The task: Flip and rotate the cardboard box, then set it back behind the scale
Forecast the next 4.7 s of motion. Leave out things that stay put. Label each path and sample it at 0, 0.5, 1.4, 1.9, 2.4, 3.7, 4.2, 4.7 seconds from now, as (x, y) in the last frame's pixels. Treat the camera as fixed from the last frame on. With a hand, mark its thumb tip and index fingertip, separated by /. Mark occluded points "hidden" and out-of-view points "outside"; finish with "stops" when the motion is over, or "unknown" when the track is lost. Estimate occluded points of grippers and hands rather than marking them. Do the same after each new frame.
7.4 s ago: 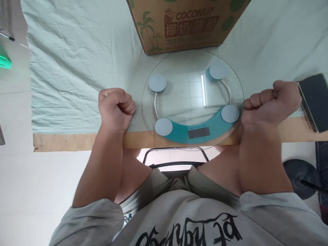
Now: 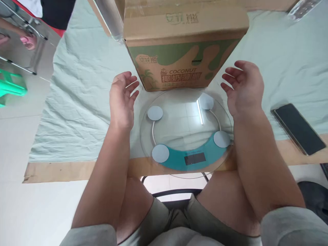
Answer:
brown cardboard coconut box: (184, 42) (184, 42) (184, 42) (187, 45) (205, 88) (213, 109) stops
left hand: (125, 73)/(130, 74) (114, 96)/(107, 118) (121, 78)/(121, 80) (149, 71)/(139, 49) unknown

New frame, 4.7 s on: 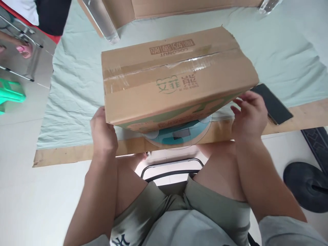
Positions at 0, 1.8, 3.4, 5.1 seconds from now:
brown cardboard coconut box: (177, 79) (160, 31) (158, 40) (169, 78)
left hand: (108, 103)/(115, 115) (107, 28)/(114, 27) (113, 84)/(104, 89) (106, 145)/(120, 84)
right hand: (240, 101)/(241, 94) (206, 15)/(197, 21) (224, 76)/(232, 77) (232, 110)/(233, 73)

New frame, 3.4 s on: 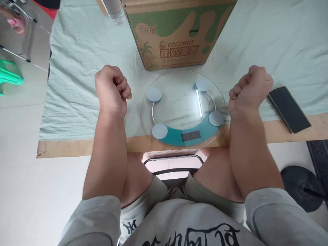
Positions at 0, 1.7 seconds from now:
brown cardboard coconut box: (178, 29) (211, 88)
right hand: (245, 76)/(256, 79) (265, 125)/(269, 78)

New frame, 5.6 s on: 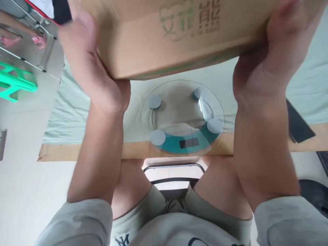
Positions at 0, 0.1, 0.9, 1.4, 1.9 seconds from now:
brown cardboard coconut box: (192, 31) (187, 34) (177, 43) (174, 46) (174, 46)
left hand: outside/(81, 20) (94, 16)/(104, 27) unknown

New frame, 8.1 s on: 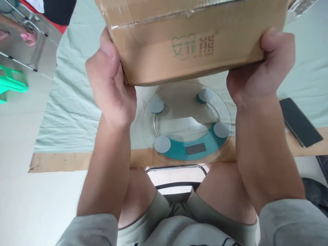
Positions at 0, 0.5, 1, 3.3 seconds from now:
brown cardboard coconut box: (194, 38) (192, 40) (186, 42) (181, 65)
right hand: (264, 37)/(250, 20) (242, 49)/(241, 32) (228, 50)/(228, 32) (213, 63)/(228, 27)

